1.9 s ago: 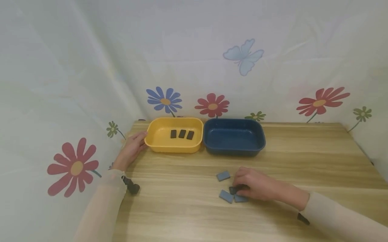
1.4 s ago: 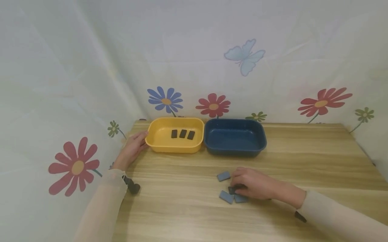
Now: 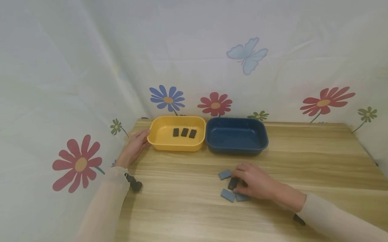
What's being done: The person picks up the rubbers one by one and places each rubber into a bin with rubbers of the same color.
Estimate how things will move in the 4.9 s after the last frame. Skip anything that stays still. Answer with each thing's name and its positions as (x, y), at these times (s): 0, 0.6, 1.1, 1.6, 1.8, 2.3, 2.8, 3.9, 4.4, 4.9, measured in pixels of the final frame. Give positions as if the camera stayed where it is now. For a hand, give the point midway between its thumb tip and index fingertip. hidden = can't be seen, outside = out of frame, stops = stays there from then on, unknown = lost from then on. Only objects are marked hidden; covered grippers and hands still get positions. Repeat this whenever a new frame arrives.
black rectangular eraser: (233, 184) (231, 173) (214, 163) (194, 146) (187, 140) (177, 129) (173, 134) (175, 140) stops
right hand: (228, 182) (226, 172) (211, 163) (191, 146) (186, 140) (175, 131) (172, 135) (172, 139) stops

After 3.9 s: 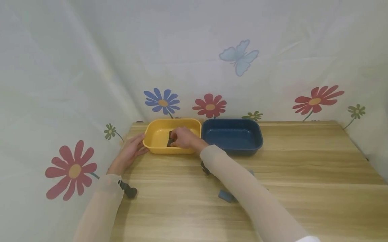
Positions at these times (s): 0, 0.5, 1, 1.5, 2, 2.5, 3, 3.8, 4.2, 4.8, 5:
right hand: (168, 142) (168, 142) (168, 142) (168, 142) (167, 136) (187, 131) (218, 151) (243, 175) (244, 178) stops

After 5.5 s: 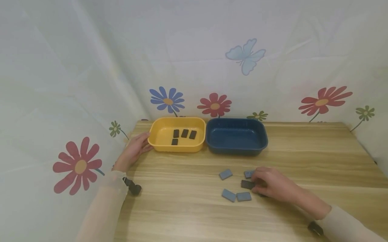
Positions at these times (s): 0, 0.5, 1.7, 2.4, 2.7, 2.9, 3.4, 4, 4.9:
black rectangular eraser: (248, 185) (248, 186) (250, 189) (245, 175) (235, 163) (228, 158) (222, 154) (218, 145) (191, 134)
right hand: (246, 185) (245, 182) (245, 187) (241, 174) (232, 162) (224, 158) (218, 154) (212, 146) (187, 134)

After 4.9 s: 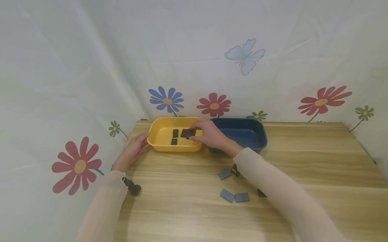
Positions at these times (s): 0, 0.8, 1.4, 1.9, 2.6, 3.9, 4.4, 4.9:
black rectangular eraser: (190, 134) (182, 134) (182, 139) (182, 141) stops
right hand: (186, 134) (179, 134) (178, 139) stops

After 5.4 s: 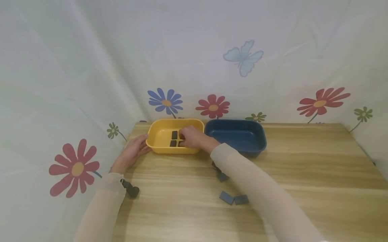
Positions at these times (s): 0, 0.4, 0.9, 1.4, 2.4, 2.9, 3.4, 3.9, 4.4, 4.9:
black rectangular eraser: hidden (265, 195) (265, 195) (265, 195) (266, 195) (266, 193) (265, 193) (265, 192) (251, 165) (233, 142)
right hand: (178, 142) (184, 136) (218, 148) (248, 172) (261, 191) (260, 188) (258, 192) (258, 190) (248, 164) (229, 144)

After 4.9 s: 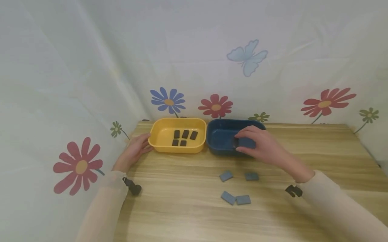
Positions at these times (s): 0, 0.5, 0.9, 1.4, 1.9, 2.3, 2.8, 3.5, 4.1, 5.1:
black rectangular eraser: (236, 143) (210, 139) (200, 134) (192, 135) (191, 141) (191, 142) stops
right hand: (231, 144) (207, 139) (197, 135) (188, 135) (186, 140) (188, 142) (188, 142) (188, 143) (188, 142) (211, 132)

